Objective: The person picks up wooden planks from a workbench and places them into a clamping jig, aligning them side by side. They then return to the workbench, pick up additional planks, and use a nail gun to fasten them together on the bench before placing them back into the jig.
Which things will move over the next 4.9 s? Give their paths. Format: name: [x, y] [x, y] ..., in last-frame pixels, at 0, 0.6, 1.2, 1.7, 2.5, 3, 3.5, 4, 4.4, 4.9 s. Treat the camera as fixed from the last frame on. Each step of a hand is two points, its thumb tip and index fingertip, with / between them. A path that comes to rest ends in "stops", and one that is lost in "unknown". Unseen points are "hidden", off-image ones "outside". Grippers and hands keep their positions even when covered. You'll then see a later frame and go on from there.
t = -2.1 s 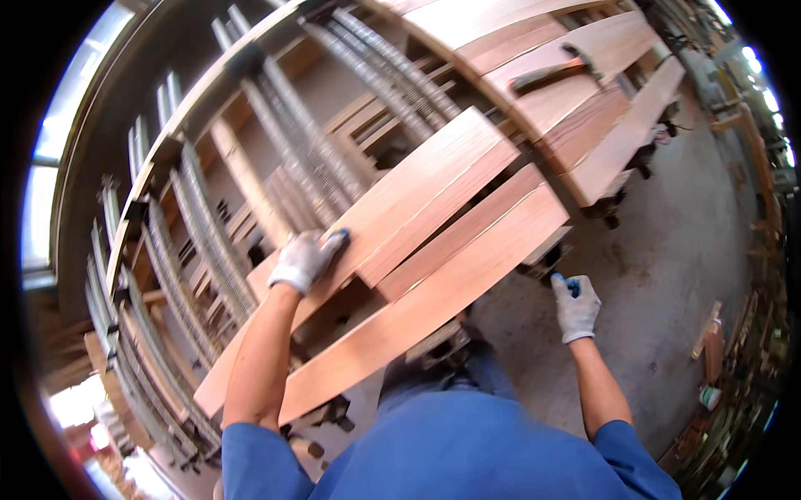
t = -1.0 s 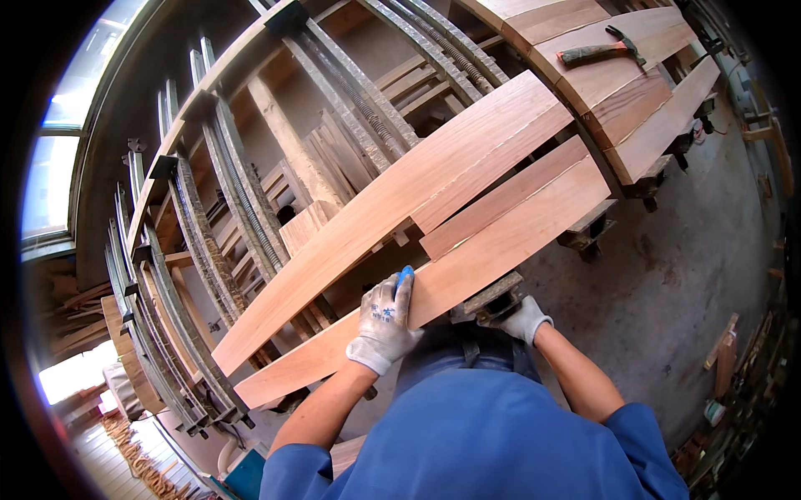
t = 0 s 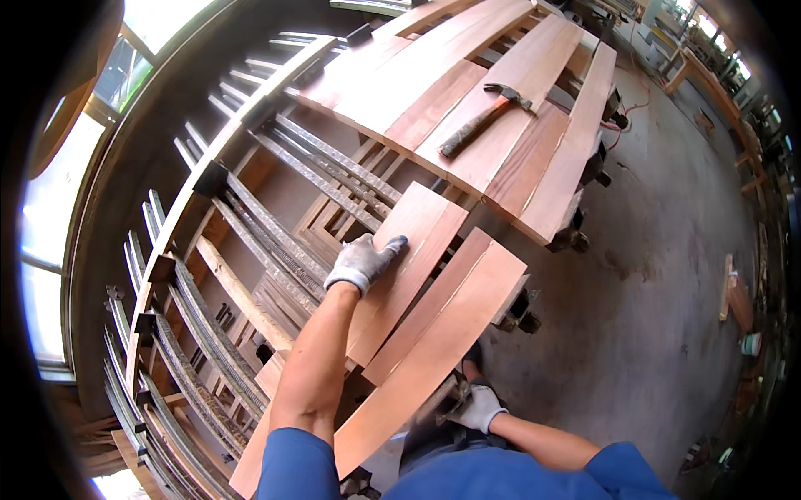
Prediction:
long wooden plank with short pale block: [350, 322] [349, 322] [346, 332] [334, 348] [328, 348] [329, 343] [363, 327] [362, 326] [362, 325] [323, 344]
left hand: [404, 241]/[370, 249] [403, 259]/[370, 264] [413, 248]/[382, 257] [414, 248]/[375, 239] [410, 244]/[379, 261] stops
right hand: [438, 408]/[438, 391] [444, 401]/[431, 395] [452, 396]/[440, 390] [445, 417]/[450, 394] [452, 415]/[451, 400] [452, 419]/[451, 409] [569, 333]/[555, 343] [552, 287]/[514, 293] [551, 286]/[519, 290] [563, 305]/[544, 321]

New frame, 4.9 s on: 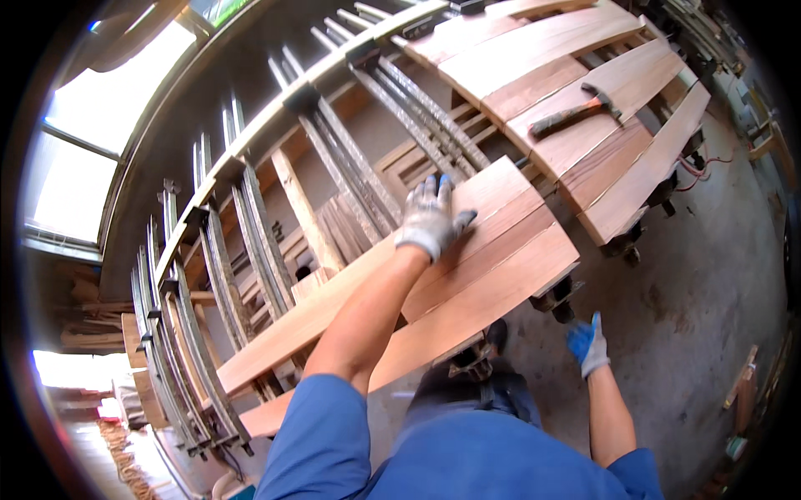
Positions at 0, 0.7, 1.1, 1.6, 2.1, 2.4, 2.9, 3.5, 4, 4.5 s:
left hand: [471, 213]/[442, 178] [453, 255]/[430, 215] [607, 323]/[611, 299] [649, 320]/[650, 312] [723, 266]/[722, 265] [721, 256]/[718, 256] [680, 236]/[673, 236] [742, 185]/[738, 185] [728, 212]/[721, 209] [746, 191]/[744, 192]
right hand: [597, 313]/[575, 323] [542, 434]/[533, 440] [562, 443]/[551, 448] [645, 396]/[636, 398] [657, 398]/[651, 400] [676, 374]/[671, 377] [748, 306]/[746, 312] [745, 306]/[741, 309] [771, 271]/[768, 272] [772, 257]/[770, 259]

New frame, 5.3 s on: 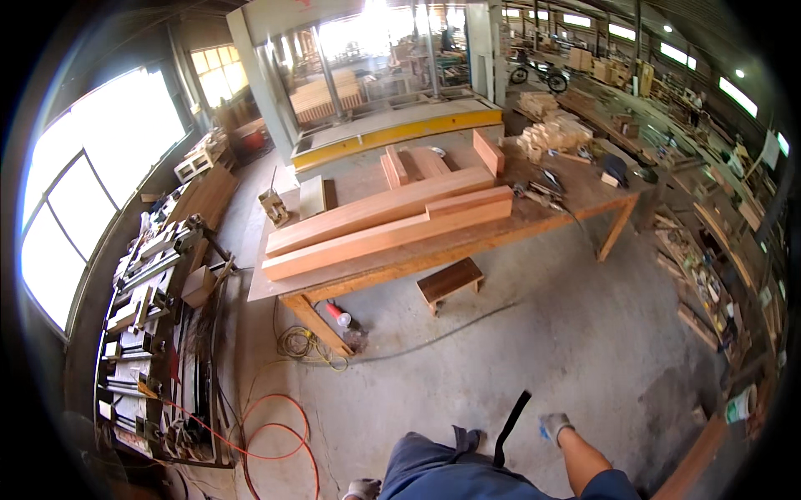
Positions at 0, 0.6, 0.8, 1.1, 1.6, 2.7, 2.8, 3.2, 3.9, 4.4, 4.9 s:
long wooden plank with short reddish block: [390, 236] [390, 236] [390, 236] [394, 239] [406, 244] [423, 346] [446, 380] [516, 446] outside outside outside
left hand: [377, 485]/[378, 485] [378, 363]/[374, 364] [384, 289]/[377, 280] [392, 257]/[383, 241] [394, 260]/[390, 245] [448, 373]/[431, 381] [473, 388]/[457, 405] [540, 422]/[541, 443] outside outside outside
right hand: [538, 421]/[539, 427] [494, 322]/[495, 328] [498, 321]/[499, 328] [496, 292]/[497, 300] [489, 224]/[496, 205] [413, 243]/[396, 231] [402, 265]/[388, 258] [417, 359]/[409, 359] [390, 435]/[390, 429] outside outside

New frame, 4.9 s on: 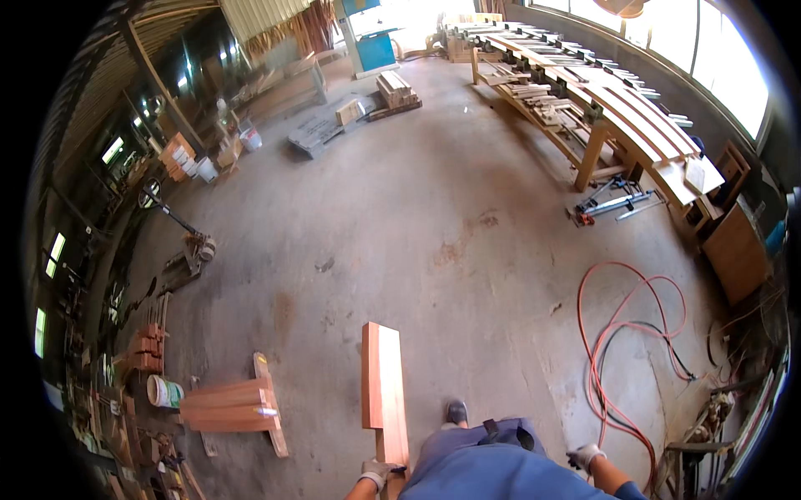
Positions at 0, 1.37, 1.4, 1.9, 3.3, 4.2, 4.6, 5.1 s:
long wooden plank with short reddish block: [390, 440] [408, 205] [409, 199] [433, 135] [521, 37] [543, 55] stops
left hand: [404, 464]/[390, 458] [412, 226]/[399, 231] [411, 219]/[399, 225] [430, 154]/[415, 153] [510, 42]/[515, 39] [543, 61]/[543, 66] stops
right hand: [566, 454]/[569, 462] [537, 227]/[541, 239] [535, 225]/[538, 237] [527, 169]/[531, 175] [508, 130]/[505, 132] [464, 99]/[460, 98] [468, 94]/[465, 94] [471, 98]/[467, 97]

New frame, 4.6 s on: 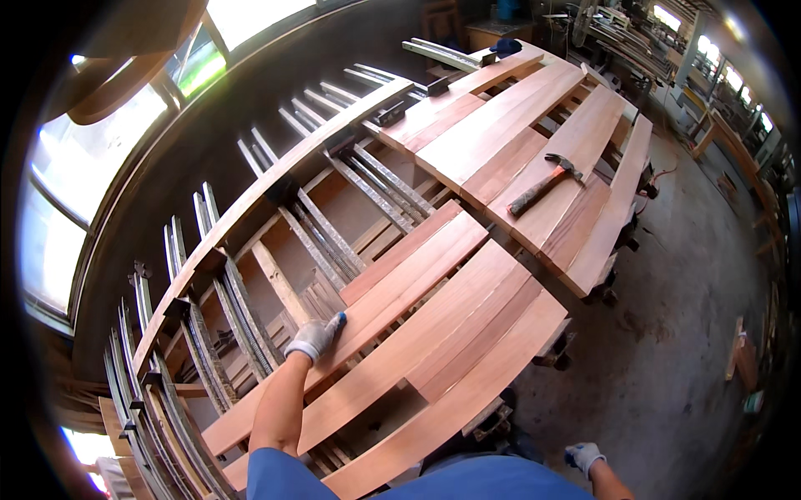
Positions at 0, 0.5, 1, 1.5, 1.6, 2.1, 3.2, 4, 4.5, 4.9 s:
long wooden plank with short reddish block: [360, 322] [366, 331] [362, 333] [346, 352] [346, 352] [346, 352] hidden hidden hidden hidden
left hand: [342, 315]/[332, 332] [343, 328]/[331, 342] [347, 327]/[336, 343] [356, 332]/[327, 321] [369, 340]/[338, 326] [614, 413]/[613, 399] [691, 290]/[687, 287] [645, 270]/[638, 272] [699, 189]/[696, 191] [690, 217]/[685, 216]
right hand: [566, 449]/[566, 456] [564, 443]/[564, 450] [560, 439]/[559, 446] [570, 437]/[569, 442] [573, 436]/[572, 439] [613, 444]/[612, 447] [655, 408]/[649, 418] [720, 271]/[717, 277] [709, 301]/[705, 311] [734, 265]/[733, 269]

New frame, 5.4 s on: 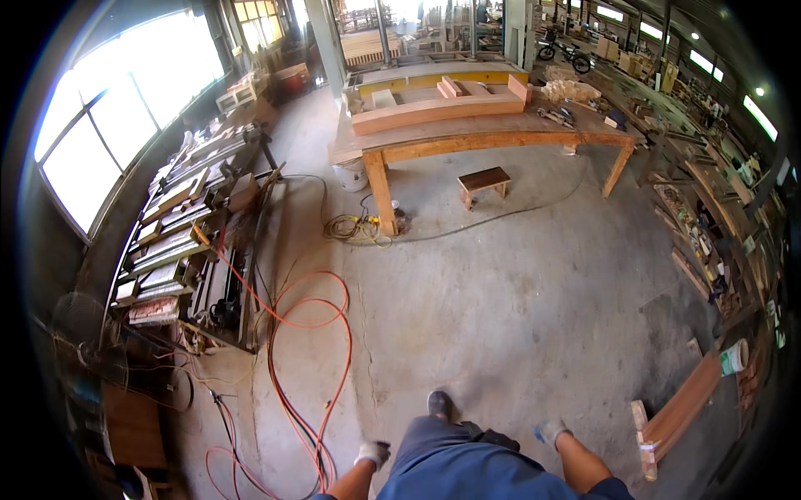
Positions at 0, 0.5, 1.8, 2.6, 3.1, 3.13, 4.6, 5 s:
long plain wooden plank: [437, 114] [437, 114] [437, 114] [455, 115] [457, 115] [459, 116] [464, 125] [458, 130]
long plain wooden plank: [437, 111] [437, 111] [437, 111] [453, 114] [456, 114] [457, 115] [463, 122] [457, 127]
long plain wooden plank: [437, 109] [437, 109] [437, 109] [451, 114] [454, 116] [456, 117] [460, 124] [452, 124]
left hand: [389, 453]/[388, 446] [413, 320]/[416, 318] [448, 180]/[445, 182] [452, 131]/[448, 112] [452, 130]/[454, 114] [452, 130]/[455, 115] [461, 142]/[454, 128] [460, 144]/[453, 129]
right hand: [533, 425]/[537, 426] [545, 393]/[548, 400] [528, 178]/[533, 181] [512, 160]/[517, 152] [513, 153]/[522, 148] [515, 150]/[525, 145] [528, 127]/[533, 132] [529, 129]/[537, 136]

